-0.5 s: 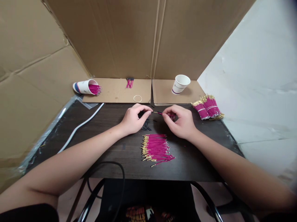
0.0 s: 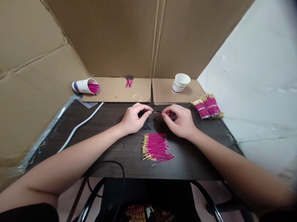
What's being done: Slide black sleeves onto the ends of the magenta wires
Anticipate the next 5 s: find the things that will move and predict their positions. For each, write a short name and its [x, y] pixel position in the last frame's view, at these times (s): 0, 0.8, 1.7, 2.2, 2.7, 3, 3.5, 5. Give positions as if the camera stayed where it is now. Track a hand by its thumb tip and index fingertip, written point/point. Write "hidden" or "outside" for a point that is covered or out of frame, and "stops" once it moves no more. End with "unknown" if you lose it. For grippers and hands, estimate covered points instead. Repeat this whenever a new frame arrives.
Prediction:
magenta wire with gold tip: [159, 112] [158, 114] [158, 114] [158, 114] [157, 115] [158, 114] [166, 115] [167, 115]
small black sleeve: [152, 111] [153, 113] [154, 114] [153, 114] [153, 114] [154, 114] [159, 112] [159, 112]
left hand: [150, 112]/[152, 112] [152, 113]/[154, 114] [153, 114]/[154, 115] [153, 116]/[155, 114] [153, 116]/[154, 115] [153, 116]/[154, 115] [152, 117]/[153, 116] [152, 117]/[151, 118]
right hand: [164, 114]/[164, 116] [162, 114]/[161, 117] [162, 116]/[160, 118] [161, 115]/[161, 118] [161, 114]/[161, 117] [162, 114]/[162, 117] [169, 109]/[168, 111] [156, 134]/[155, 137]

